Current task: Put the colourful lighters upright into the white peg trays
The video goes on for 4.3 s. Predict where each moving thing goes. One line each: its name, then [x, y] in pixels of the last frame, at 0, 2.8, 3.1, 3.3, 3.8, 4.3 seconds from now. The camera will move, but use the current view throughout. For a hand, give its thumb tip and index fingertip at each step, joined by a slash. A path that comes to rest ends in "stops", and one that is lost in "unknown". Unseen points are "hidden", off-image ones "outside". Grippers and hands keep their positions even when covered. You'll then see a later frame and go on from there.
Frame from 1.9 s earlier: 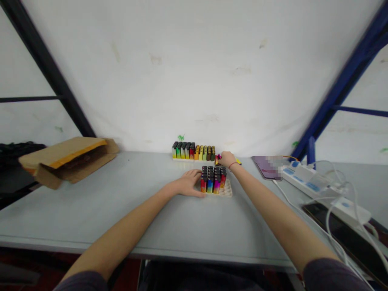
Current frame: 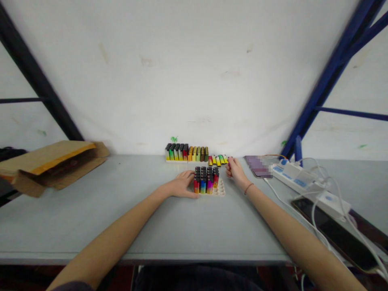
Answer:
white peg tray of colourful lighters: [209, 185] [205, 178] stops
magenta and yellow lighter: [229, 166] hidden [227, 170] [217, 170] [213, 176] [212, 177]
left hand: [198, 197]/[198, 176] [195, 189]/[195, 170] unknown

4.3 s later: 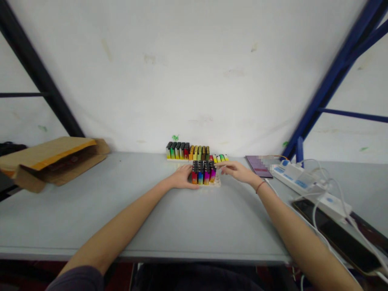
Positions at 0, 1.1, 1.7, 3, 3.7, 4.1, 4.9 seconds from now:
white and yellow lighter: [226, 158] [231, 164] [234, 169] [232, 169] [232, 169] [232, 169] [214, 176]
right hand: [222, 168]/[215, 166] [230, 159]/[231, 167] [234, 163]/[234, 170] [232, 163]/[233, 171] [233, 162]/[233, 171] [232, 162]/[233, 171] [215, 171]/[214, 170]

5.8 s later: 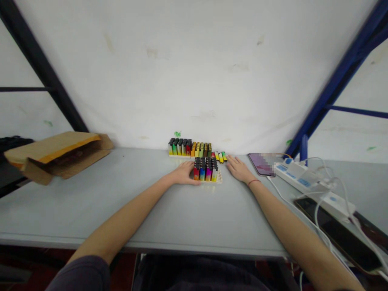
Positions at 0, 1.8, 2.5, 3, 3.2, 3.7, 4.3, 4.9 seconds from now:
green and yellow lighter: [224, 156] [233, 166] [232, 166] [234, 166] [233, 166] [233, 166] [226, 168] [220, 173]
right hand: [229, 164]/[226, 157] [235, 160]/[232, 167] [233, 159]/[231, 167] [235, 161]/[232, 167] [235, 161]/[232, 167] [235, 161]/[232, 167] [222, 160]/[223, 162] [221, 168]/[219, 168]

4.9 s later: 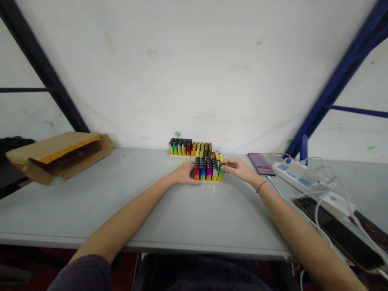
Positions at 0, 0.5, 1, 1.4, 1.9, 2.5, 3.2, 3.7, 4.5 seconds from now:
dark and yellow lighter: [221, 158] [221, 158] [226, 164] [230, 160] [226, 163] [231, 166] stops
right hand: [221, 168]/[220, 168] [227, 159]/[222, 157] [229, 166]/[229, 166] [228, 162]/[226, 161] [226, 159]/[222, 165] [233, 152]/[230, 165] [234, 161]/[233, 165] stops

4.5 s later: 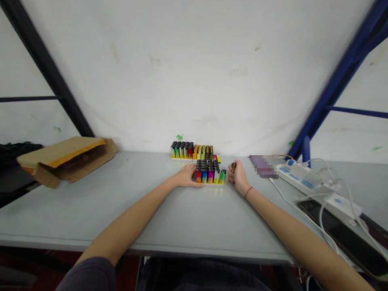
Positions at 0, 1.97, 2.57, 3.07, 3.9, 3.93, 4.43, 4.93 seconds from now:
dark and yellow lighter: [234, 168] [223, 169] stops
dark and yellow lighter: [219, 159] [219, 159] [230, 167] [230, 162] [233, 167] stops
right hand: [235, 161]/[232, 169] [222, 167]/[217, 164] [232, 170]/[230, 169] [227, 160]/[227, 163] [234, 163]/[234, 168] [234, 163]/[234, 168] [234, 160]/[234, 168] unknown

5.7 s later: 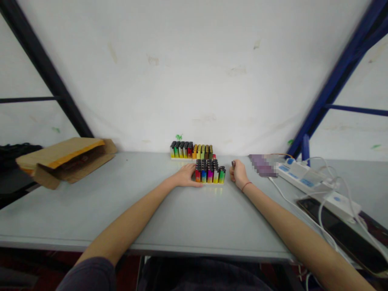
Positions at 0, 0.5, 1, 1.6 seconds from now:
dark and yellow lighter: [233, 166] [233, 166] [224, 163] [222, 165]
right hand: [233, 162]/[235, 167] [233, 159]/[233, 166] [225, 160]/[221, 161] [223, 162]/[220, 165]

